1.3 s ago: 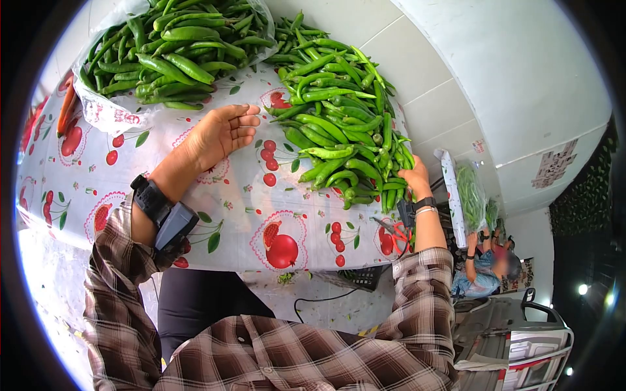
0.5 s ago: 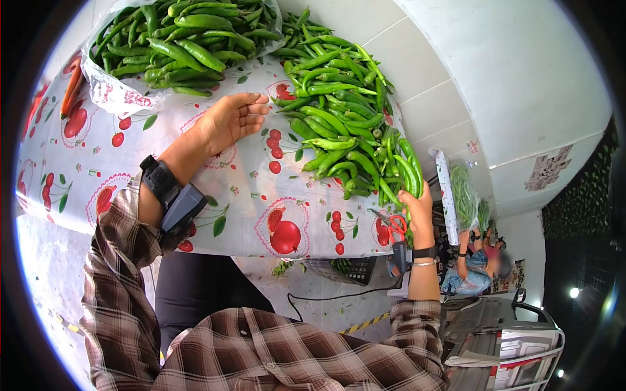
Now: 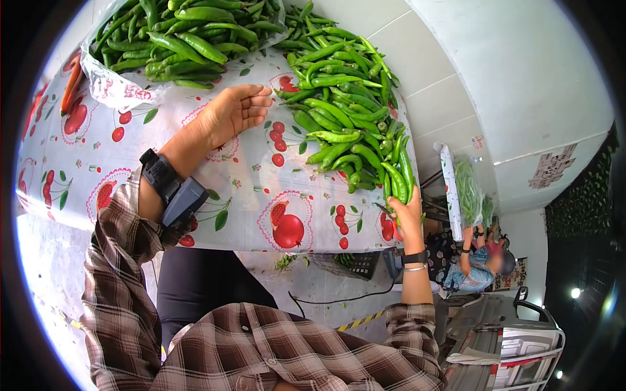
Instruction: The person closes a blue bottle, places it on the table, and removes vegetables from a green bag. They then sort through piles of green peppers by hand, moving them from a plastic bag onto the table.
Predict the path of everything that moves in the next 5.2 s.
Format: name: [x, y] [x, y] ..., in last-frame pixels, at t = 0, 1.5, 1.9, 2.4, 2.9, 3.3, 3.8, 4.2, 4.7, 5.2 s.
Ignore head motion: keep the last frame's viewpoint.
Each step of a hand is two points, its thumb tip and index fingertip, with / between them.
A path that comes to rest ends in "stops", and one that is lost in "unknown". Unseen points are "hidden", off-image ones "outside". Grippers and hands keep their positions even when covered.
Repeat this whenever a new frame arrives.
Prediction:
bunch of long green peppers: [399, 180] [395, 178] [410, 178] [406, 107] outside outside hidden hidden hidden hidden
right hand: [389, 200]/[403, 183] [381, 198]/[405, 176] [399, 198]/[411, 180] [397, 140]/[409, 114] outside outside [390, 158]/[388, 152] [377, 225]/[376, 237] [371, 224]/[373, 231] [374, 221]/[374, 228]

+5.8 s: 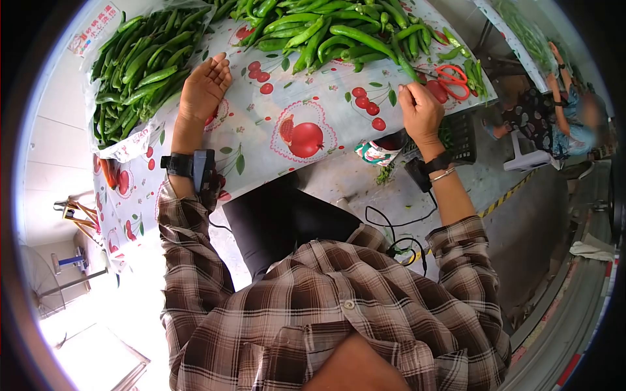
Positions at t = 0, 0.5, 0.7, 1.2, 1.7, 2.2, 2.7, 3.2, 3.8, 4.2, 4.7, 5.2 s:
right hand: [401, 88]/[407, 94] [402, 88]/[408, 96] [402, 88]/[409, 95] [402, 88]/[409, 97] [400, 88]/[407, 96] [400, 87]/[406, 95] [403, 90]/[408, 98] [404, 92]/[408, 97] [403, 62]/[410, 57] [422, 53]/[422, 48] [411, 39]/[422, 31] [410, 45]/[416, 21]

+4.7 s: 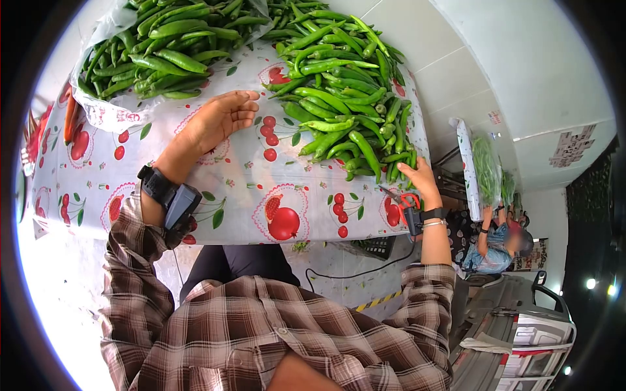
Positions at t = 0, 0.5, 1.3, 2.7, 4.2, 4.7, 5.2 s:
bunch of small green peppers: [403, 163] [401, 161] [416, 158] [424, 140] hidden hidden hidden
left hand: [244, 95]/[258, 97] [245, 95]/[258, 97] [247, 96]/[258, 98] [247, 97]/[257, 97] [249, 111]/[258, 102] [246, 96]/[258, 96] [245, 96]/[258, 98]
right hand: [399, 165]/[409, 158] [393, 166]/[409, 147] [410, 165]/[416, 150] [416, 139]/[424, 122] [127, 82]/[127, 68] [187, 205]/[188, 212] [204, 167]/[217, 189]

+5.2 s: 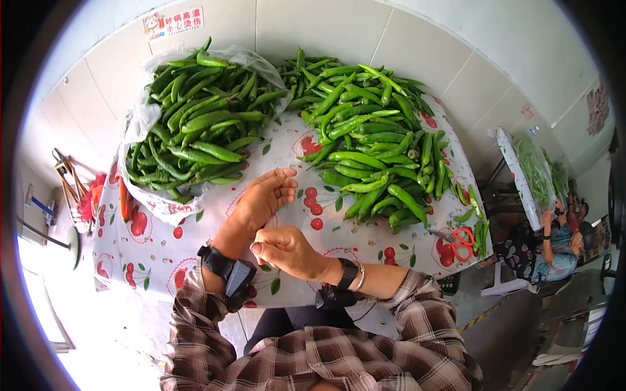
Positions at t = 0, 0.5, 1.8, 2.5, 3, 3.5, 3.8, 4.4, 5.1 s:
right hand: [253, 248]/[269, 263] [252, 251]/[270, 261] [251, 253]/[268, 261] [250, 254]/[269, 260] [252, 253]/[266, 259] [253, 260]/[266, 263] stops

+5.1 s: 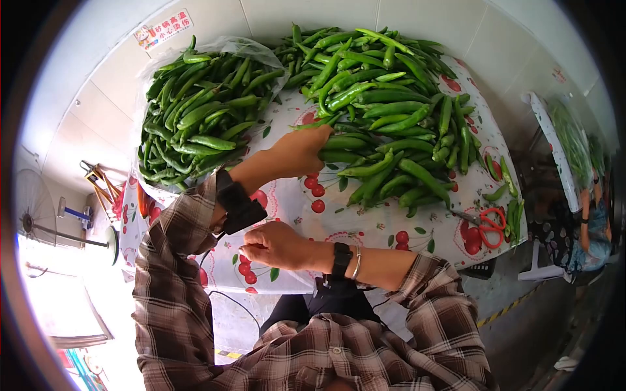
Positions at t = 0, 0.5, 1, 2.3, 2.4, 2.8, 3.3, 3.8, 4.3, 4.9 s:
bunch of thick green peppers: [339, 149] [301, 135] [187, 137] [141, 165] [150, 165] [160, 155] [165, 163] hidden hidden hidden
left hand: [320, 164]/[329, 137] [288, 163]/[285, 147] [187, 170]/[183, 150] [139, 182]/[135, 158] [145, 178]/[143, 155] [146, 165]/[153, 136] [150, 176]/[160, 145] [154, 170]/[156, 143] [133, 162]/[136, 135] [142, 149]/[132, 134]

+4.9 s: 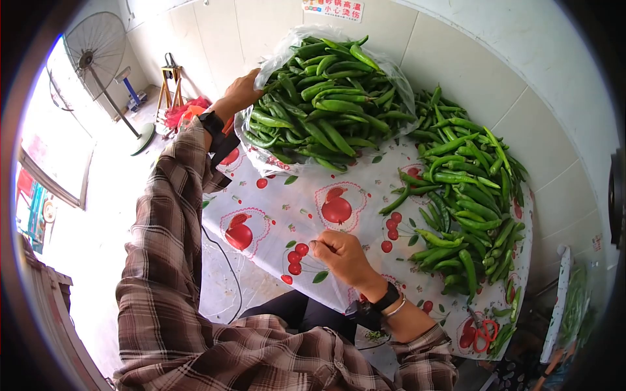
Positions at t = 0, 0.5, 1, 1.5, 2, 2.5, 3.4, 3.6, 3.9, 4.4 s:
left hand: [260, 90]/[259, 69] [208, 68]/[216, 67] [227, 75]/[215, 60] [263, 115]/[286, 101] [263, 123]/[290, 111] [254, 130]/[278, 121] [269, 95]/[260, 62] [269, 89]/[256, 55] [262, 76]/[252, 41] [264, 87]/[258, 57]

